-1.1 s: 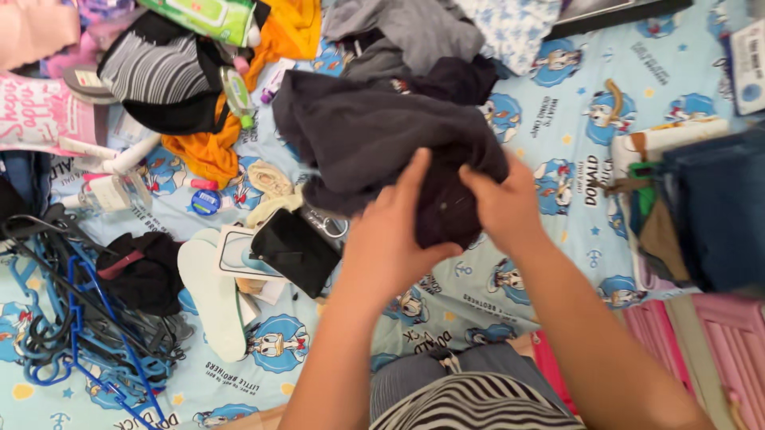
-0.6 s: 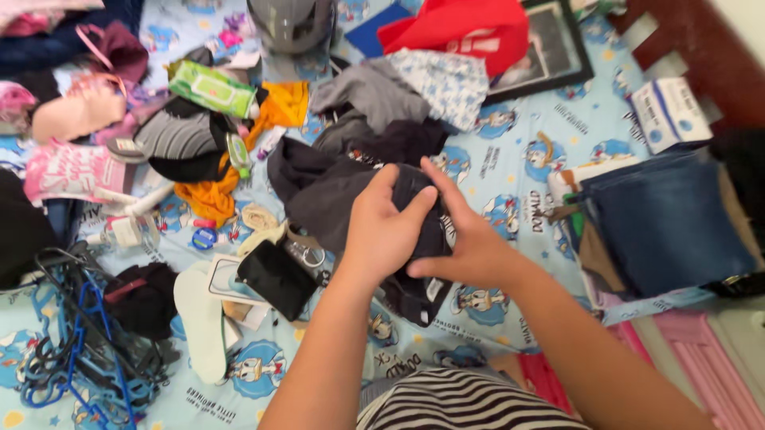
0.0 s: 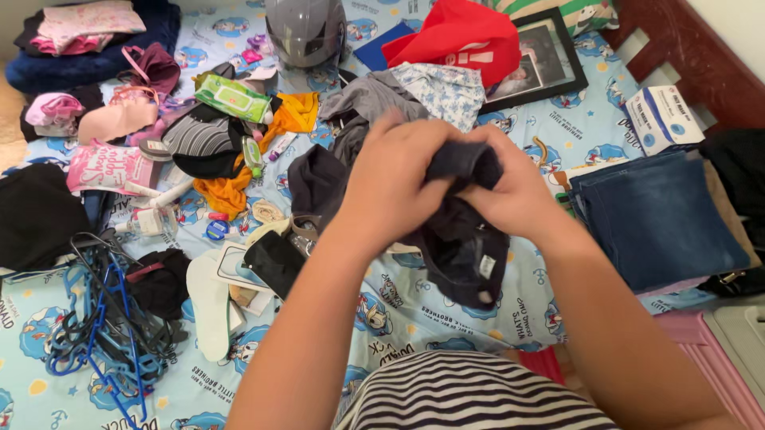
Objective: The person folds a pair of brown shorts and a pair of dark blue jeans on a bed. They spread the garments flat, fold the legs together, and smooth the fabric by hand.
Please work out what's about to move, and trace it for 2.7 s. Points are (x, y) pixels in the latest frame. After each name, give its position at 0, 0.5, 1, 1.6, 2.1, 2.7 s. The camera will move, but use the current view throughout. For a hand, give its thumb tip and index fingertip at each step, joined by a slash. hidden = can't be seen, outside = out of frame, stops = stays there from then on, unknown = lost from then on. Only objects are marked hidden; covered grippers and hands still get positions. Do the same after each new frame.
dark blue jeans: (436, 221) (421, 170) (376, 138) outside outside outside
left hand: (452, 173)/(461, 122) (449, 57)/(399, 40) outside unknown
right hand: (453, 188)/(460, 153) (514, 171)/(512, 158) (576, 101)/(557, 107) outside unknown

